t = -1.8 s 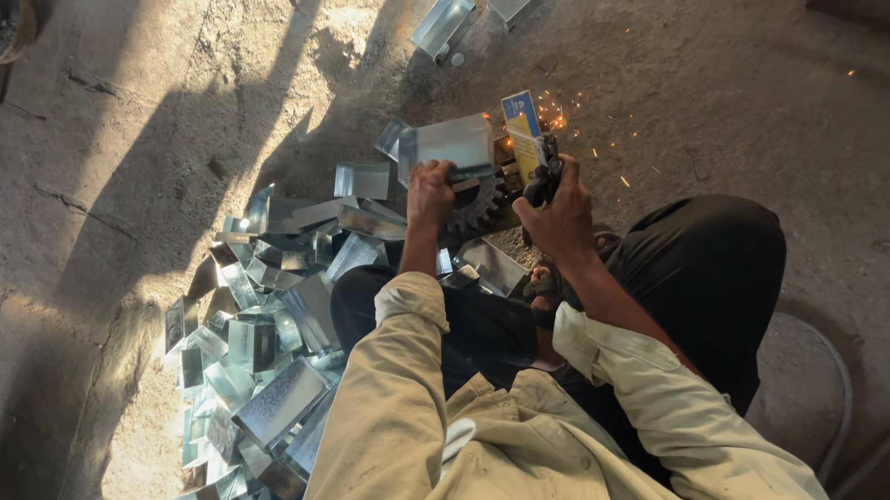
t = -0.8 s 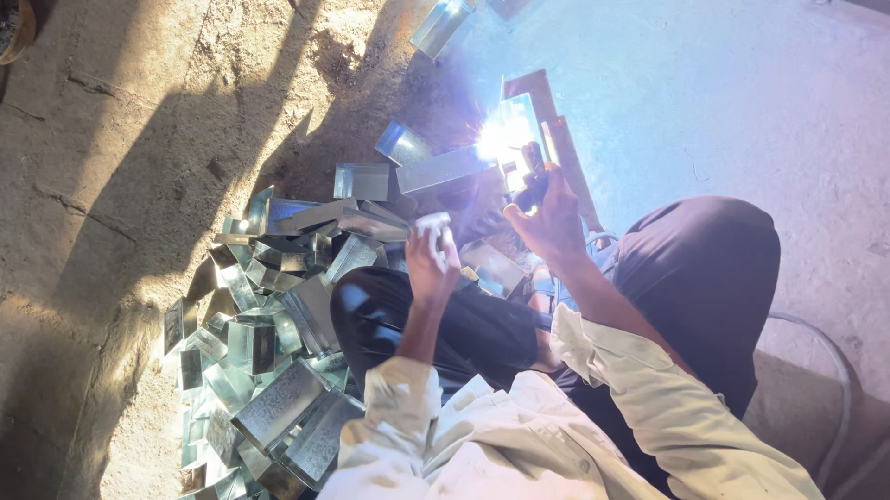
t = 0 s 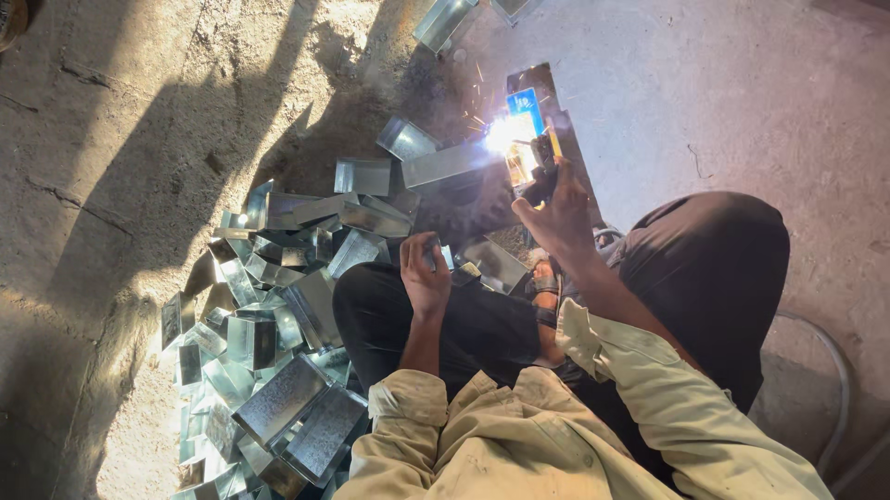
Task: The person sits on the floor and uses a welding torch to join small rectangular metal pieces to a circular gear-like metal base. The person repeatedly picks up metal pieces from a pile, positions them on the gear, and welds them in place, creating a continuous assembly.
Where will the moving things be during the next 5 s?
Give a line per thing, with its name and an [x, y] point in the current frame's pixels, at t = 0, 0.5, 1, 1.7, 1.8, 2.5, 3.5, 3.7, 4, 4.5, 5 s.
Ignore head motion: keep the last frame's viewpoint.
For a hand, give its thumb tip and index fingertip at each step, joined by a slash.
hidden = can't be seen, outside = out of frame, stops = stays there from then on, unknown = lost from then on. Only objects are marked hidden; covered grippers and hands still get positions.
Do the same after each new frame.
black welding electrode holder: [542, 172] [554, 171] [550, 170] [533, 175] [533, 176] [538, 172] [548, 171] [549, 174] [559, 184] [602, 288] [612, 349]
folded rectangular sheet-metal box: [449, 165] [449, 165] [438, 121] [445, 142] [446, 142] [445, 142] [446, 146] [432, 123] hidden hidden hidden
folded rectangular sheet-metal box: [406, 140] [406, 140] [406, 140] [406, 140] [406, 140] [406, 140] [406, 140] [406, 140] [406, 140] [406, 140] [380, 194]
left hand: [435, 247]/[432, 235] [416, 223]/[404, 208] [448, 144]/[424, 128] [441, 149]/[447, 151] [442, 150]/[447, 152] [445, 151]/[445, 155] [437, 149]/[438, 145] [423, 99]/[429, 97] [366, 24]/[378, 14] [401, 198]/[405, 194] [399, 217]/[395, 210]
right hand: [519, 201]/[554, 157] [528, 191]/[559, 153] [523, 192]/[557, 151] [513, 200]/[547, 156] [513, 200]/[547, 156] [513, 201]/[546, 162] [523, 193]/[556, 153] [523, 195]/[556, 158] [533, 205]/[567, 166] [567, 297]/[612, 249] [577, 360]/[619, 310]

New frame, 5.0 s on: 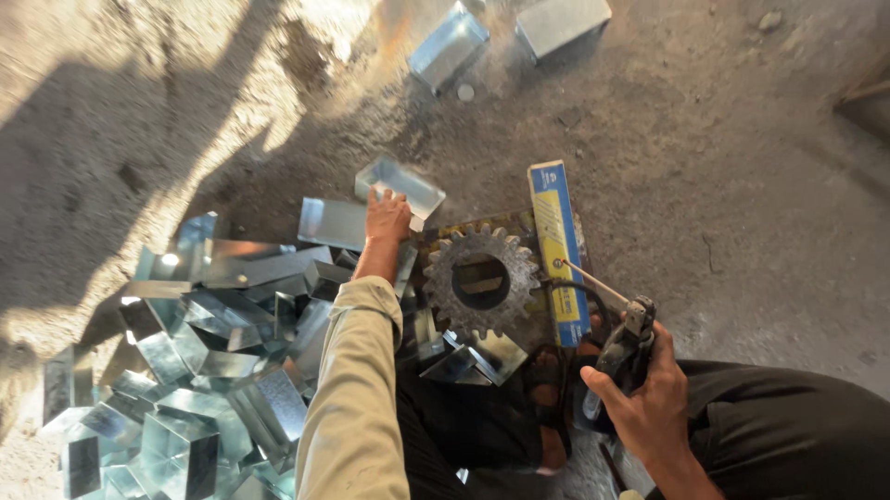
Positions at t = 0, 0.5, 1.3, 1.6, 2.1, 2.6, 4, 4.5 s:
black welding electrode holder: [623, 358] [584, 280] [541, 182] stops
folded rectangular sheet-metal box: [400, 187] [394, 246] [459, 177] [452, 170] [452, 170] [452, 170] [457, 149] [457, 150]
left hand: [406, 218]/[403, 210] [384, 221]/[385, 201] [461, 193]/[442, 159] [432, 231]/[412, 212] [419, 231]/[412, 218] [422, 229]/[412, 215] [456, 155]/[462, 159] [456, 156]/[457, 163]
right hand: [587, 367]/[631, 320] [553, 301]/[590, 256] [522, 203]/[554, 156] [515, 205]/[546, 153] [516, 208]/[544, 160] [518, 203]/[540, 158] [521, 201]/[551, 152] [522, 202]/[553, 154]

